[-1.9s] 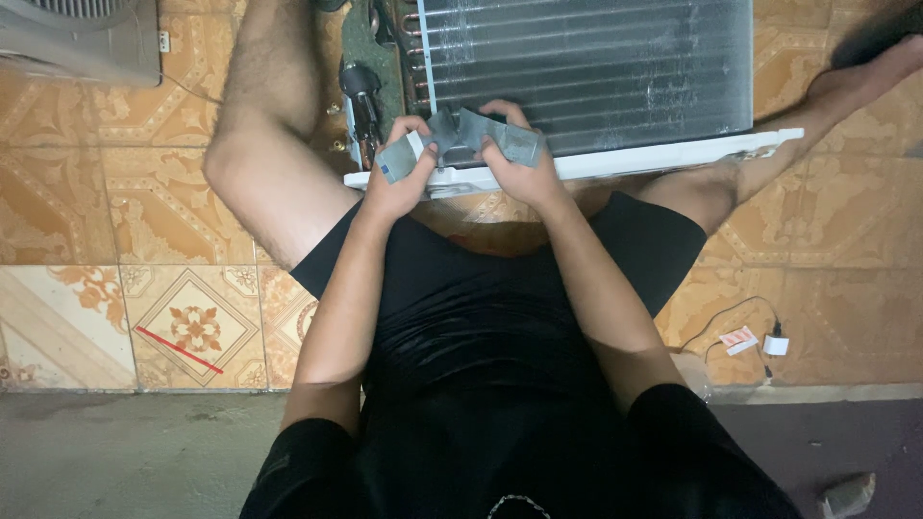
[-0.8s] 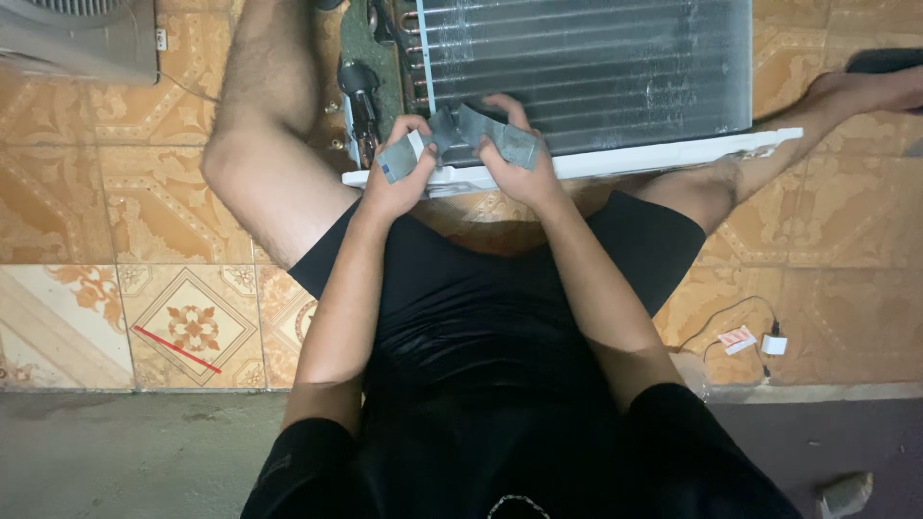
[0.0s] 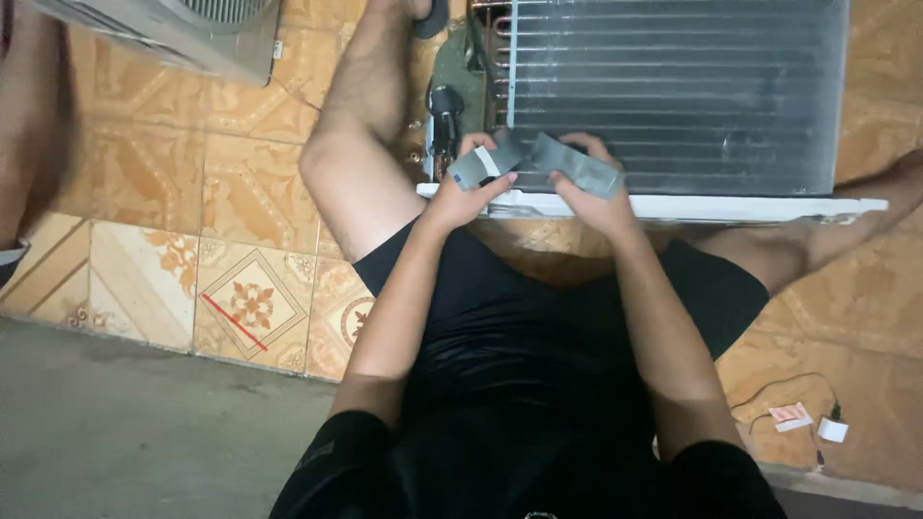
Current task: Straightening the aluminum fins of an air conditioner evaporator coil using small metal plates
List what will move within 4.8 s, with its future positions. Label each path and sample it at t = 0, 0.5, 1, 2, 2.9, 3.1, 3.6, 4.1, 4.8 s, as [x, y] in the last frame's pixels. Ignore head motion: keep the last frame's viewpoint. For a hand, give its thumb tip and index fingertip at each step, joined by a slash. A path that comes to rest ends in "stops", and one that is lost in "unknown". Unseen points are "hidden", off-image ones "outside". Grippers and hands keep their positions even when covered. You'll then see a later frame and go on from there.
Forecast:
gray metal plate with white label: [486, 161] [487, 170] [492, 170] [491, 170] [495, 136] stops
plain gray metal plate: [577, 166] [578, 172] [582, 165] [580, 164] [578, 129] [576, 129] [571, 135] stops
left hand: [510, 181]/[489, 148] [517, 189]/[497, 161] [517, 187]/[500, 160] [507, 185]/[502, 156] [510, 143]/[508, 116] [507, 141]/[507, 114] [513, 145]/[514, 121] stops
right hand: [553, 179]/[560, 142] [559, 167]/[569, 156] [556, 174]/[570, 155] [565, 165]/[568, 147] [568, 137]/[584, 107] [565, 137]/[584, 103] [552, 145]/[575, 105] [562, 146]/[589, 101] [557, 156]/[575, 108]

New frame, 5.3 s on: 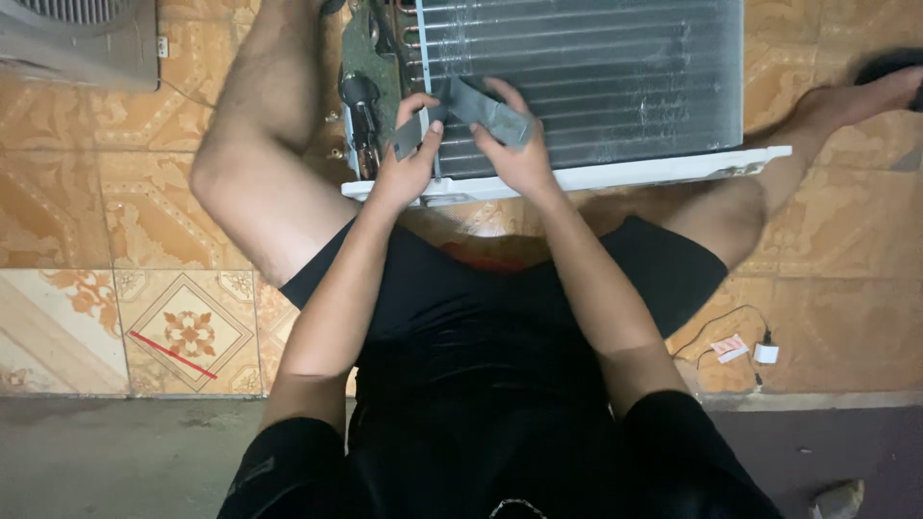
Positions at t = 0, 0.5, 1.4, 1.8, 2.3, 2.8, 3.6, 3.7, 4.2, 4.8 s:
gray metal plate with white label: [421, 124] [426, 91] [421, 88] [423, 89] [426, 80] [425, 84] [425, 103] stops
plain gray metal plate: [490, 112] [500, 98] [500, 100] [503, 98] [499, 97] [501, 102] [501, 98] [497, 96] [496, 103] [496, 105]
left hand: [434, 126]/[434, 104] [446, 95]/[435, 75] [440, 87]/[430, 83] [435, 88]/[431, 83] [438, 78]/[436, 77] [439, 81]/[439, 79] [440, 101]/[434, 96] [441, 104]/[435, 97] [439, 101]/[437, 91] [442, 106]/[442, 98]
right hand: [479, 132]/[489, 81] [477, 112]/[489, 70] [483, 104]/[496, 82] [485, 100]/[497, 81] [479, 101]/[487, 81] [479, 107]/[486, 84] [481, 102]/[486, 76] [482, 100]/[484, 73] [478, 105]/[480, 78] [478, 113]/[476, 83]

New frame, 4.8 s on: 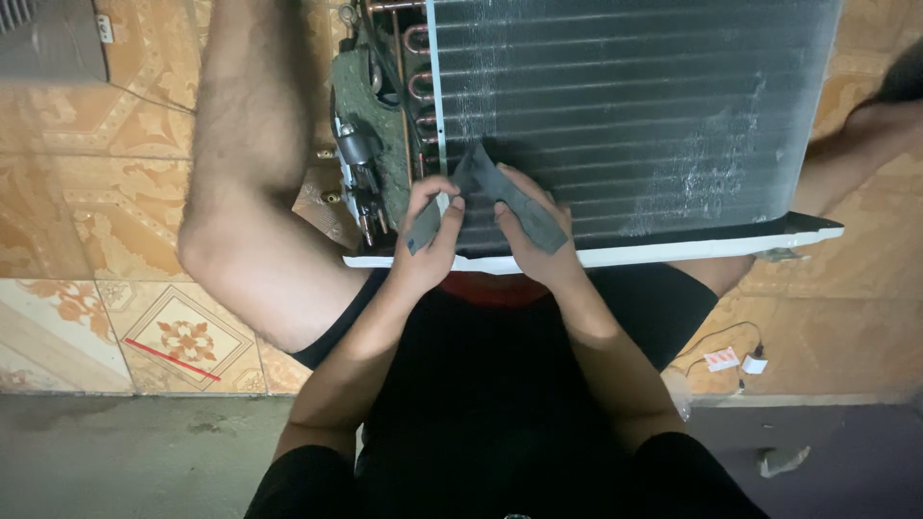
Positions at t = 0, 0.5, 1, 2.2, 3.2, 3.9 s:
gray metal plate with white label: [440, 200] [426, 189] [423, 190] [427, 191] [452, 215] [435, 217]
plain gray metal plate: [519, 199] [540, 188] [536, 188] [547, 183] [541, 212] [562, 228]
left hand: [455, 201]/[455, 191] [446, 190]/[434, 176] [440, 189]/[435, 179] [439, 180]/[439, 192] [473, 213]/[470, 208] [455, 218]/[458, 211]
right hand: [497, 206]/[495, 168] [519, 187]/[526, 153] [518, 189]/[524, 156] [525, 185]/[533, 154] [529, 199]/[522, 189] [549, 222]/[546, 203]

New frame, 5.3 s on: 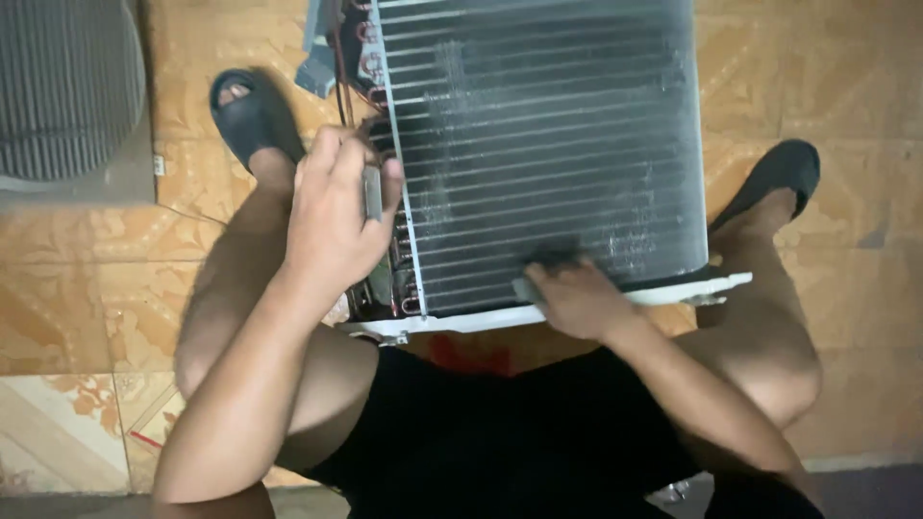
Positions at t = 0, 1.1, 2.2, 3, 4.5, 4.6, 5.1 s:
gray metal plate with white label: [372, 192] [397, 112] [434, 132] [494, 186] [469, 184] [459, 182] [428, 163]
plain gray metal plate: [531, 285] [564, 207] [541, 166] [589, 208] [584, 179] [577, 182] [575, 192]
left hand: [398, 168]/[378, 169] [414, 122]/[416, 113] [444, 148]/[459, 129] [479, 191]/[486, 172] [471, 181]/[476, 179] [460, 181]/[468, 181] [432, 175]/[439, 170]
right hand: [545, 302]/[537, 276] [544, 208]/[544, 210] [556, 176]/[574, 152] [607, 216]/[600, 199] [591, 204]/[593, 156] [590, 209]/[594, 170] [587, 216]/[584, 175]

